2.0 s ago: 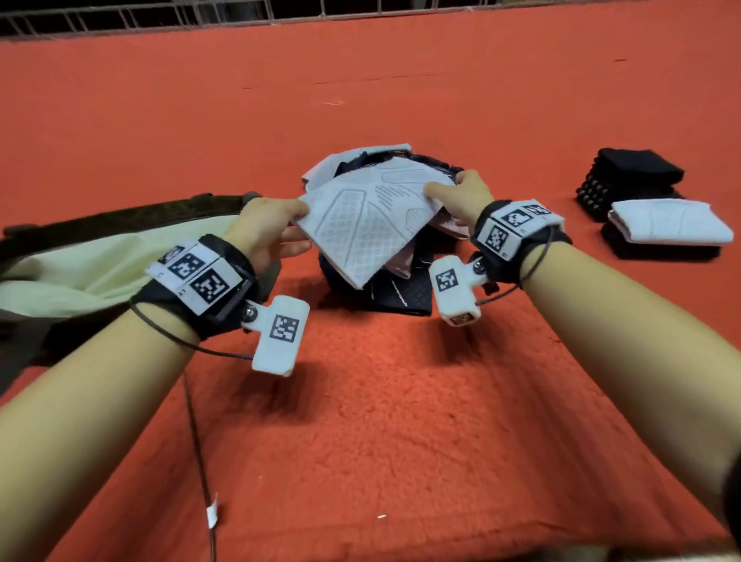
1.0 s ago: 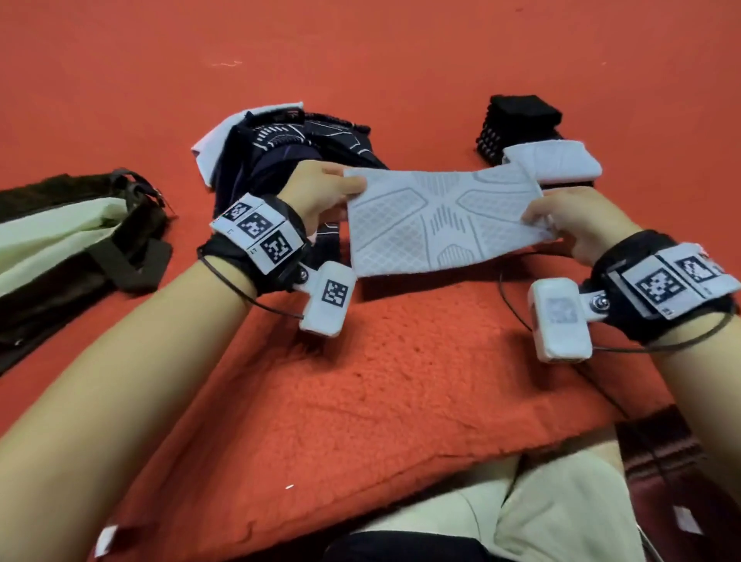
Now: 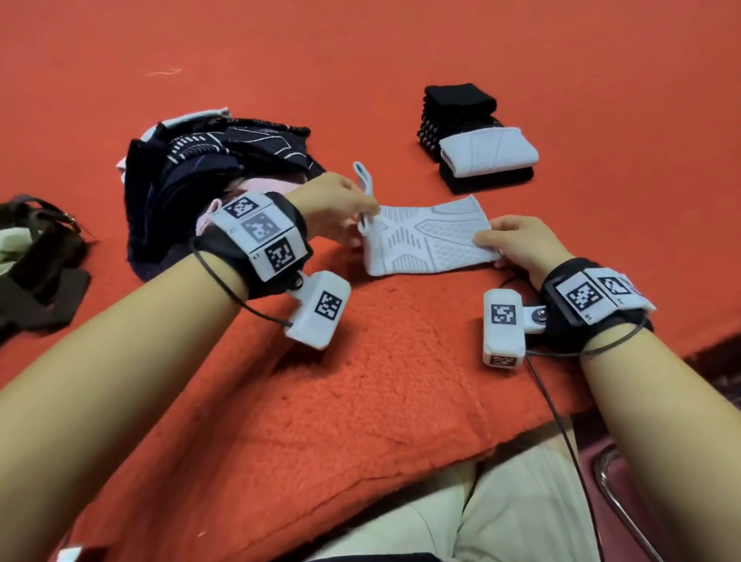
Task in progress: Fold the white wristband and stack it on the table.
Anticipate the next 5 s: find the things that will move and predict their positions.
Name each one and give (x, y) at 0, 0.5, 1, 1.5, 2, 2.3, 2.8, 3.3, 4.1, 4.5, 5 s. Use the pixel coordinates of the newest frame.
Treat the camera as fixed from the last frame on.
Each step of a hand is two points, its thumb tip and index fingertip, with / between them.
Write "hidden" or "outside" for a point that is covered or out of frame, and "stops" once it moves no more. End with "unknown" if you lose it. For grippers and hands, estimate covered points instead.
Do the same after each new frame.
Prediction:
white patterned wristband: (417, 238) (443, 238) (433, 234) (389, 235) (391, 227) (389, 226) (383, 162) (419, 130) (499, 119) (490, 137) (489, 145)
left hand: (371, 213)/(365, 209) (432, 238)/(418, 241) (412, 266)/(407, 216) (375, 258)/(376, 237) (383, 200)/(364, 214) (389, 205)/(372, 212) (352, 135)/(355, 142) (371, 117)/(380, 123) (464, 140)/(459, 139) (458, 157)/(450, 122) (456, 161)/(449, 134)
right hand: (473, 238)/(478, 236) (474, 239)/(473, 232) (469, 223)/(470, 220) (388, 229)/(389, 224) (389, 248)/(374, 236) (372, 267)/(362, 256) (421, 175)/(419, 161) (442, 149)/(439, 143) (535, 126)/(531, 121) (526, 136)/(523, 124) (525, 149)/(514, 140)

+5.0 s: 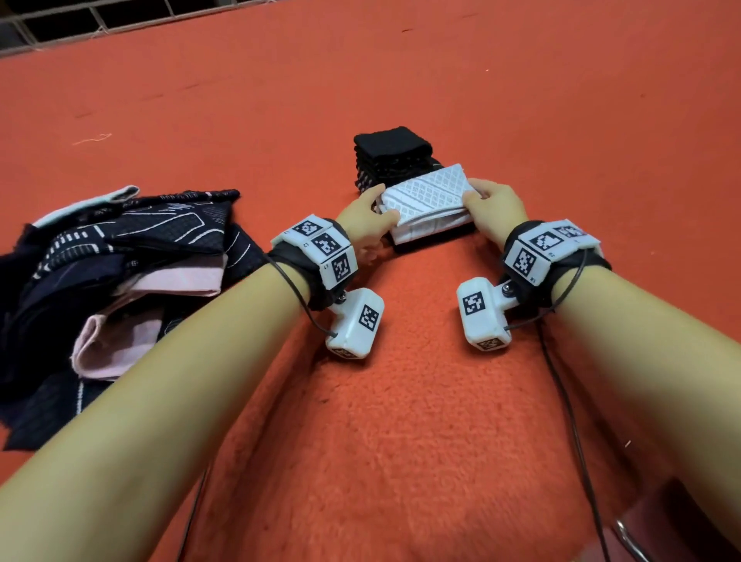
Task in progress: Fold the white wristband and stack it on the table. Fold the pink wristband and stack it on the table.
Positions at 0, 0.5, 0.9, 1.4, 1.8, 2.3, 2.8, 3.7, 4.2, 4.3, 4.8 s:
white patterned wristband: (427, 195) (409, 193) (427, 190) stops
pink wristband: (116, 344) (116, 344) (116, 344) (106, 351) (95, 348) outside (106, 257) (349, 266) (344, 347) (348, 343) (392, 343)
left hand: (393, 216)/(383, 185) (316, 214)/(324, 192) (132, 240)/(152, 230) (69, 321)/(45, 289) (42, 315)/(41, 298) (62, 320)/(61, 301) (117, 271)/(206, 318) (242, 294)/(258, 287) (257, 339)/(256, 343) (258, 335)/(263, 322) (358, 340)/(367, 336)
right hand: (468, 194)/(456, 183) (429, 204)/(436, 174) (258, 265)/(261, 250) (93, 314)/(139, 312) (109, 314)/(109, 332) outside (83, 109)/(125, 121) (439, 162)/(429, 187) (428, 316)/(440, 302) stops

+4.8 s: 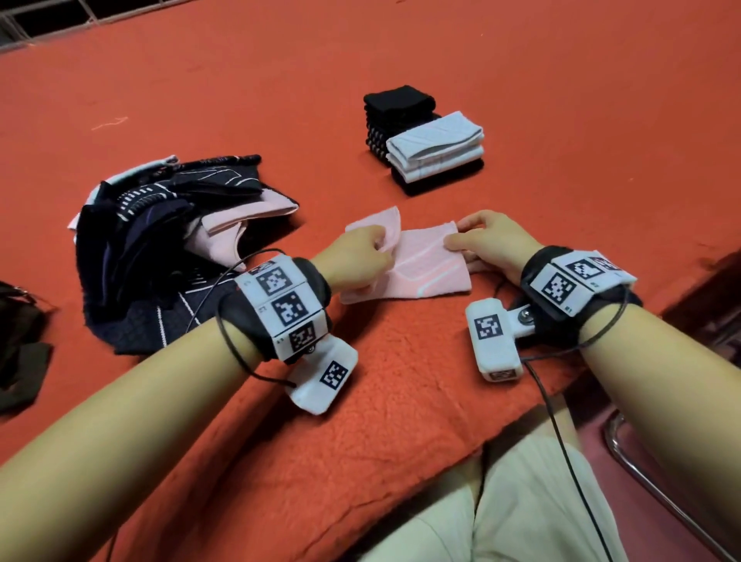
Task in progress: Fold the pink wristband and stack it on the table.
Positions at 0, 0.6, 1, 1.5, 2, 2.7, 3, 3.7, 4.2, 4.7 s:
pink wristband: (411, 262) (406, 262) (375, 260) (366, 271) (362, 255) (391, 238) (390, 239) (415, 196) (439, 120) (428, 139)
left hand: (384, 258)/(391, 257) (396, 282)/(386, 236) (384, 301)/(341, 221) (368, 262)/(361, 271) (331, 236)/(349, 225) (354, 195)/(367, 214) (340, 201)/(349, 228) (374, 166)/(369, 186) (399, 118)/(399, 124) (396, 135)/(400, 142)
right hand: (443, 241)/(452, 226) (444, 240)/(444, 229) (373, 239)/(374, 228) (382, 254)/(356, 244) (368, 195)/(372, 200) (415, 191)/(435, 215) (419, 175)/(411, 206) (443, 162)/(444, 173) (470, 96)/(477, 88) (461, 120)/(450, 117)

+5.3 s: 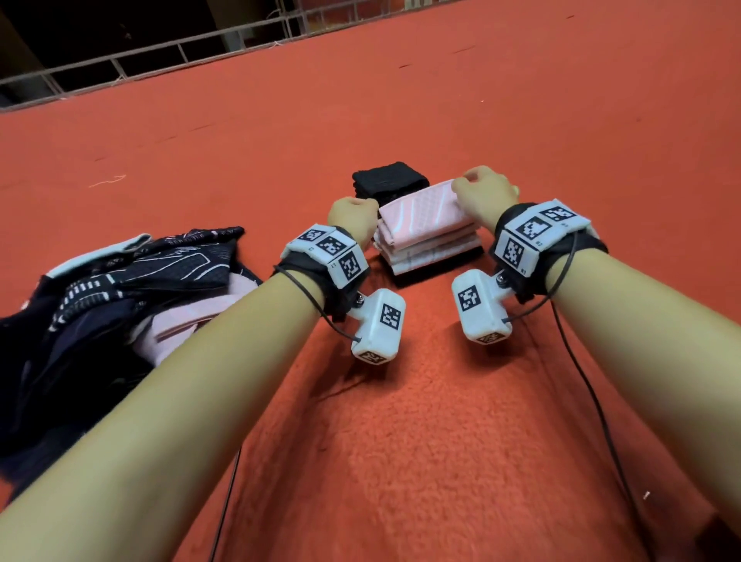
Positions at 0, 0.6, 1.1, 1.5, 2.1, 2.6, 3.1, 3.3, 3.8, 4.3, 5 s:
pink wristband: (195, 315) (195, 315) (195, 311) (202, 295) (134, 224) (189, 284) (274, 237) (332, 272) (356, 365) (389, 368) (410, 366)
left hand: (370, 212)/(372, 215) (237, 258)/(243, 260) (166, 333)/(164, 307) (190, 301)/(182, 300) (25, 113)/(56, 129) (136, 113)/(156, 139) (272, 335)/(273, 311) (257, 338)/(263, 332) (269, 356)/(268, 360) (348, 335)/(337, 331) (392, 372)/(393, 365)
right hand: (459, 182)/(460, 179) (331, 245)/(327, 250) (246, 283)/(256, 287) (236, 283)/(233, 270) (129, 94)/(134, 88) (156, 151)/(198, 157) (303, 57)/(312, 85) (407, 150)/(414, 173) (441, 332)/(450, 350) (443, 338)/(453, 348) (445, 341)/(452, 349)

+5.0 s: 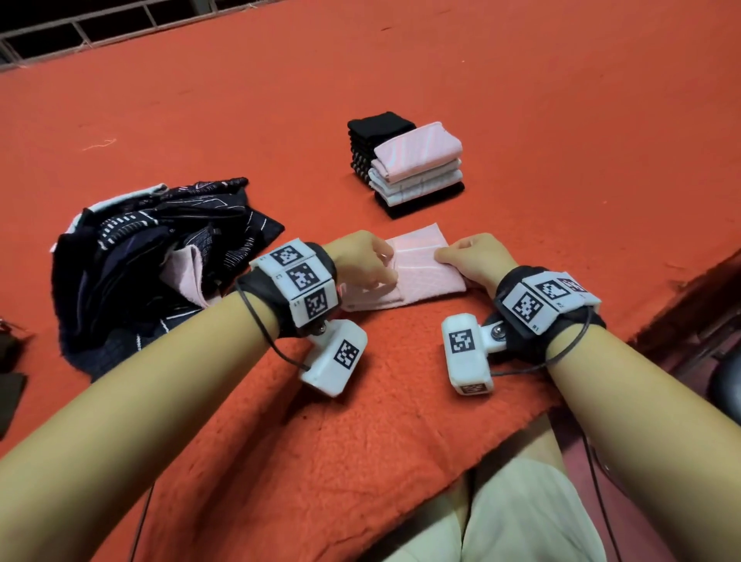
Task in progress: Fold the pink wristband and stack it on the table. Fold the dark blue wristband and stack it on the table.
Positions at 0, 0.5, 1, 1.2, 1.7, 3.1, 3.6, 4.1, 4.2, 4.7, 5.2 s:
pink wristband: (408, 269) (387, 265) (350, 270) (348, 261) (349, 259) (393, 166) (413, 121) (415, 135) (417, 136) (418, 150) (400, 143)
left hand: (392, 277)/(393, 272) (391, 294)/(359, 242) (334, 285)/(352, 279) (335, 257)/(340, 266) (343, 250)/(344, 261) (364, 181)/(360, 184) (389, 151)/(384, 155) (393, 140)/(386, 123) (391, 146)/(385, 133) (398, 171)/(389, 152) (345, 149)/(346, 130)
right hand: (435, 254)/(440, 260) (405, 247)/(405, 241) (342, 265)/(351, 265) (328, 274)/(341, 277) (344, 301)/(330, 289) (438, 167)/(441, 159) (450, 111)/(451, 106) (443, 125)/(436, 116) (444, 128)/(438, 123) (440, 147)/(441, 136) (435, 129)/(432, 116)

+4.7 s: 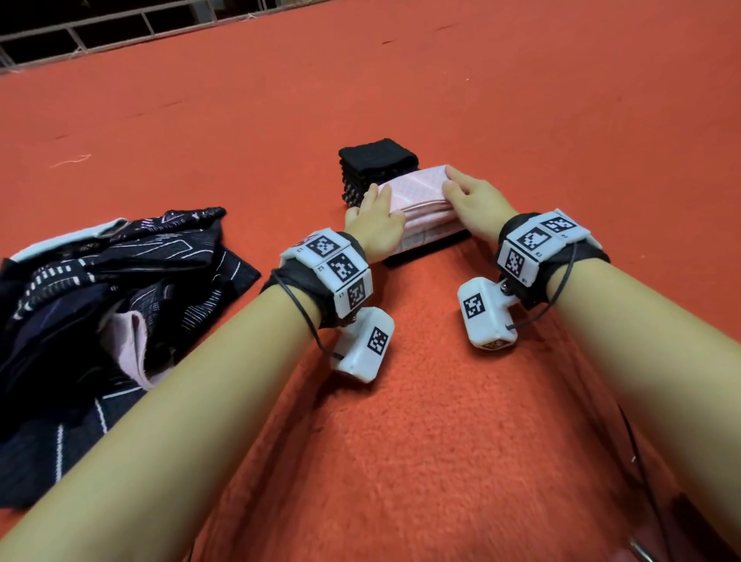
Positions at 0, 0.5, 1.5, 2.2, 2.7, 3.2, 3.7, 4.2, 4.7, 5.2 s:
pink wristband: (419, 189) (403, 181) stops
dark blue wristband with purple pattern: hidden hidden outside outside outside outside outside (284, 276) (348, 349) (352, 349)
left hand: (395, 211)/(385, 187) (328, 193)/(331, 167) outside outside outside outside outside (224, 318)/(243, 297) (259, 363)/(248, 374) (272, 352)/(249, 359)
right hand: (445, 184)/(446, 169) (441, 167)/(437, 150) (95, 360)/(141, 364) outside outside outside outside (395, 112)/(392, 162) (437, 317)/(449, 331) (435, 318)/(446, 328)

